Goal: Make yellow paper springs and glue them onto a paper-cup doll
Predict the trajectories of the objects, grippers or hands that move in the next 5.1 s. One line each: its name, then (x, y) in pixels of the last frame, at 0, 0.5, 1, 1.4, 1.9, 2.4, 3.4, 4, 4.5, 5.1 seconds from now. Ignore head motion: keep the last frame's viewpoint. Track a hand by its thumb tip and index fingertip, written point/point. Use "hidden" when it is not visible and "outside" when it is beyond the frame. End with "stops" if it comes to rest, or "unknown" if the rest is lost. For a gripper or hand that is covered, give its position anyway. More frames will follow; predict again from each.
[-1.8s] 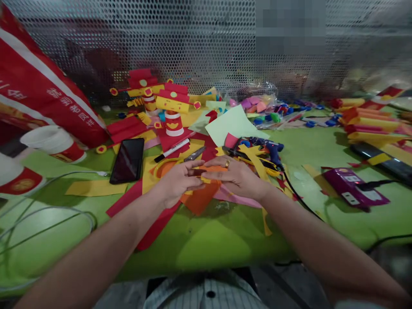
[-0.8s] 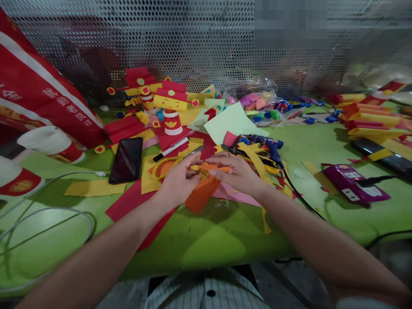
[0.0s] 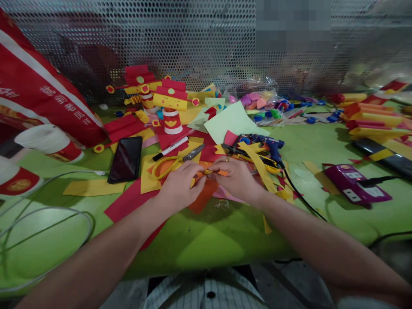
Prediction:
yellow folded paper spring: (205, 173) (207, 172) (208, 175) (207, 173) (207, 170) (208, 166) (208, 167) (171, 149) (146, 146) (128, 127)
left hand: (203, 177)/(205, 175) (202, 174)/(201, 178) (201, 176)/(201, 181) (206, 170)/(205, 177) (206, 169)/(201, 168) (206, 170)/(204, 162) (209, 171)/(204, 163) (170, 152)/(168, 147) (154, 146)/(152, 145) (126, 130)/(124, 128)
right hand: (210, 174)/(202, 177) (205, 178)/(201, 175) (206, 178)/(204, 180) (208, 175)/(204, 177) (206, 176)/(201, 162) (207, 171)/(208, 163) (210, 173)/(210, 162) (207, 174)/(200, 171) (199, 194)/(192, 185) (235, 147)/(236, 139)

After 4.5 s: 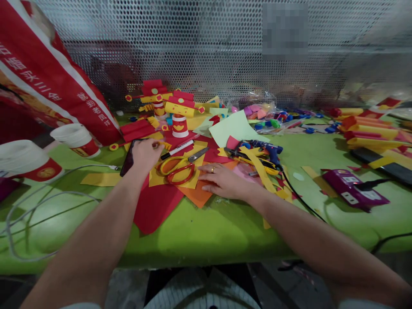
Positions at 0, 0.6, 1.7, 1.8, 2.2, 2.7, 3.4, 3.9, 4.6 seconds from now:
yellow folded paper spring: (157, 144) (144, 126) (155, 145) (158, 145) (158, 152) stops
scissors with yellow and red handles: (182, 166) (182, 166) (182, 166) (182, 166) (189, 161) (185, 154) (178, 159) stops
long yellow paper sheet: (194, 166) (194, 166) (194, 166) (194, 166) (194, 166) (194, 166) (207, 163) (201, 178) (209, 193)
left hand: (163, 146)/(161, 145) (141, 129)/(139, 128) (156, 145)/(150, 144) (159, 146)/(152, 140) (186, 170)/(185, 158) (180, 162)/(183, 148) (210, 174)/(202, 172) (190, 201)/(197, 205) (183, 207)/(187, 204)
right hand: (202, 189)/(196, 182) (236, 148)/(238, 141) (284, 125)/(264, 140) (257, 133)/(244, 144) (197, 192)/(192, 185) (198, 181)/(196, 185) (203, 185)/(200, 184) (211, 189)/(204, 185) (244, 199)/(239, 201)

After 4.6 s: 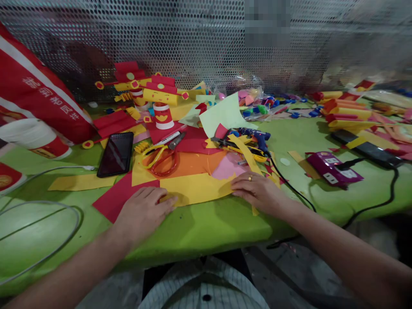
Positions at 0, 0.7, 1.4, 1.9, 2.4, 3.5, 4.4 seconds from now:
long yellow paper sheet: (196, 188) (198, 184) (205, 178) (203, 178) (203, 178) (200, 174) (198, 176)
left hand: (170, 205)/(175, 201) (180, 201)/(178, 196) (183, 186)/(178, 197) (181, 189)/(175, 196) (183, 188)/(176, 196) (185, 197)/(194, 193) (183, 208)/(193, 196)
right hand: (233, 190)/(228, 193) (233, 182)/(234, 188) (232, 180)/(238, 188) (231, 181)/(240, 187) (229, 182)/(240, 188) (221, 202)/(212, 197) (215, 206)/(213, 193)

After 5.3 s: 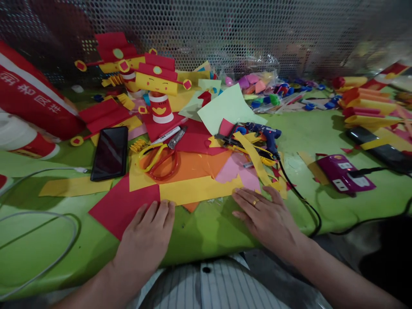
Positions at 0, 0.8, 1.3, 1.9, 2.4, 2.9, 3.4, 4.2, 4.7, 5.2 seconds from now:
long yellow paper sheet: (200, 189) (198, 189) (201, 189) (206, 189) (207, 187) (207, 187) (207, 186) (197, 181) stops
left hand: (158, 220)/(171, 206) (175, 212)/(187, 206) (145, 214)/(169, 209) (194, 209)/(193, 201) (200, 204)/(193, 202) (201, 202)/(194, 200) (199, 201)/(194, 200) (179, 196)/(181, 197) (179, 188)/(188, 180) (180, 191)/(196, 180)
right hand: (236, 209)/(231, 198) (221, 207)/(218, 203) (250, 200)/(242, 196) (235, 194)/(230, 192) (227, 196)/(224, 194) (222, 196)/(221, 192) (221, 192)/(220, 193) (209, 187)/(209, 186) (210, 176)/(208, 179) (210, 177)/(206, 176)

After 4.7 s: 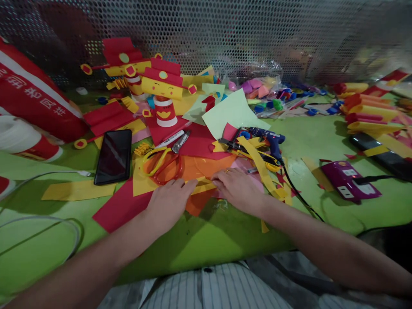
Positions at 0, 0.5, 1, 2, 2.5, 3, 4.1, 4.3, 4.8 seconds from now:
long yellow paper sheet: (202, 185) (201, 185) (201, 185) (201, 185) (204, 184) (203, 184) (199, 185) (196, 186) (193, 189)
left hand: (184, 193)/(192, 184) (185, 196)/(200, 185) (187, 195)/(199, 187) (186, 197)/(200, 185) (184, 196)/(199, 184) (181, 195)/(200, 184) (176, 198)/(196, 190) (163, 201)/(185, 192) (166, 195)/(176, 191)
right hand: (214, 181)/(212, 183) (214, 181)/(210, 180) (212, 181)/(211, 176) (215, 218)/(210, 195) (238, 183)/(230, 176) (227, 178)/(225, 179) (221, 202)/(216, 191) stops

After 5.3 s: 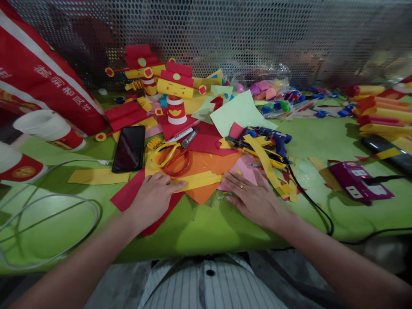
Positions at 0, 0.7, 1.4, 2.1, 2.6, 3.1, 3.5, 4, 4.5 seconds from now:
long yellow paper sheet: (200, 180) (200, 179) (199, 181) (199, 182) (198, 182) (199, 180) (198, 181) (198, 182) (213, 184)
left hand: (168, 190)/(183, 185) (212, 206)/(203, 185) (214, 211)/(203, 189) (207, 213)/(196, 191) (190, 214)/(186, 197) (187, 211)/(183, 197) (184, 212)/(184, 197) (189, 212)/(192, 195) (205, 192)/(203, 189)
right hand: (228, 194)/(220, 184) (228, 194)/(219, 184) (226, 193)/(220, 182) (228, 195)/(221, 184) (230, 193)/(222, 183) (191, 224)/(187, 193) (234, 191)/(228, 177) (235, 189)/(228, 178) (228, 184)/(222, 174)

